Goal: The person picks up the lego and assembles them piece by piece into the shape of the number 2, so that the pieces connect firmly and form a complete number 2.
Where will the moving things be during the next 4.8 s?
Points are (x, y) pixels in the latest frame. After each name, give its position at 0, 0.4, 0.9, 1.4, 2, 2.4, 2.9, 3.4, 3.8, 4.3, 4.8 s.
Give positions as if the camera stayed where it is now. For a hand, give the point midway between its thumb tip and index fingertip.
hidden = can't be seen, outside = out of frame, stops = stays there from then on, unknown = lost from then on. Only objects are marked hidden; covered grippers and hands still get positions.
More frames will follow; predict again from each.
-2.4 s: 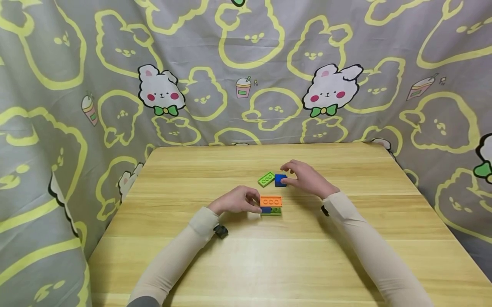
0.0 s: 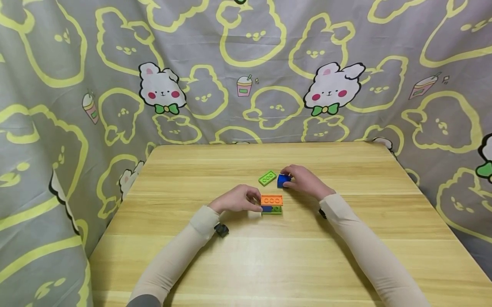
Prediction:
blue square lego brick: (283, 181) (285, 180) (285, 179) (284, 183) (283, 186) (281, 191) (278, 194) stops
right hand: (283, 180) (284, 179) (285, 179) (283, 183) (285, 186) (284, 192) (280, 195) (280, 196) (279, 196) (280, 191) (279, 192)

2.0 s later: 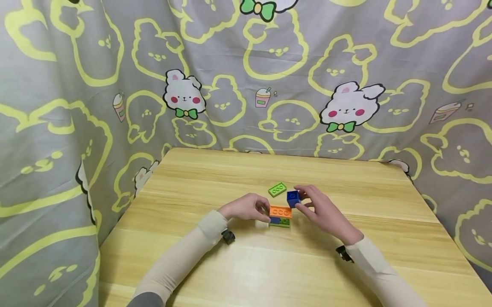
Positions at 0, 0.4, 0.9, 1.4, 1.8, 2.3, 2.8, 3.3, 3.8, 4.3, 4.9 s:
blue square lego brick: (294, 199) (291, 203) (288, 206) stops
right hand: (296, 199) (294, 204) (289, 207) (289, 209) (289, 208) (290, 203) (289, 204) (290, 205) (289, 205) (290, 205) (293, 200)

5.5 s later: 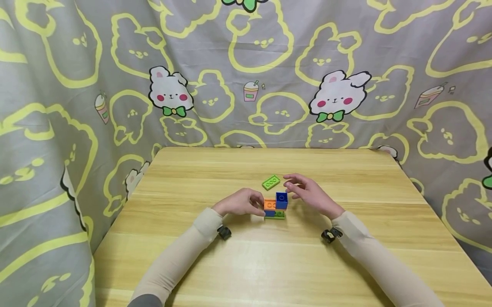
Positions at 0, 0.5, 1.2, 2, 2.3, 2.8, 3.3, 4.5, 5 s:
green flat lego plate: (271, 182) (271, 182) (271, 182) (270, 183) (270, 183) (271, 183) (276, 178) (275, 189) (275, 193)
right hand: (286, 181) (284, 175) (277, 179) (272, 182) (271, 183) (272, 184) (276, 181) (276, 192) (277, 196)

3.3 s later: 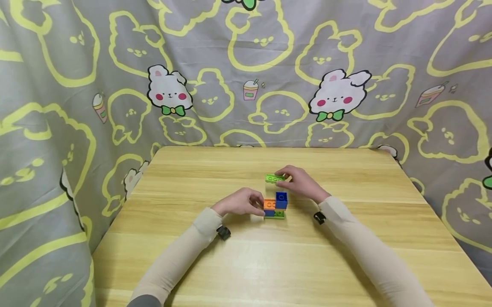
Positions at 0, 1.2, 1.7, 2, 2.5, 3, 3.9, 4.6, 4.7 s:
green flat lego plate: (275, 178) (275, 189) (275, 193) stops
right hand: (276, 180) (276, 192) (276, 196) stops

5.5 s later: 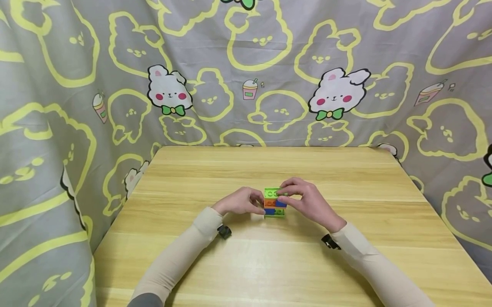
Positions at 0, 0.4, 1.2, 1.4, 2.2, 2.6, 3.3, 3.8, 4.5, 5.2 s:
right hand: (279, 198) (280, 190) (277, 190) stops

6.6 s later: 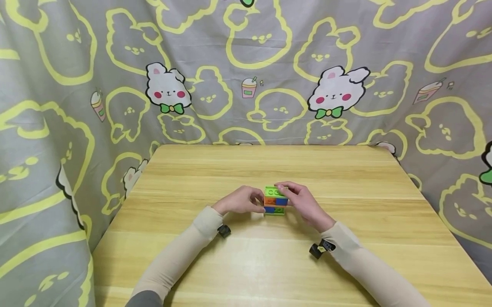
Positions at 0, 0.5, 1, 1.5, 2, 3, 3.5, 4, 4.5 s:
blue square lego brick: (281, 201) (281, 201) (281, 201) (280, 202) (281, 195) (278, 185) stops
green flat lego plate: (276, 193) (276, 192) (276, 192) (275, 193) (276, 186) (273, 177) stops
left hand: (266, 210) (266, 209) (265, 204) (265, 204) (266, 198) (264, 192) stops
right hand: (277, 186) (284, 190) (287, 199) (285, 200) (286, 195) (283, 189) stops

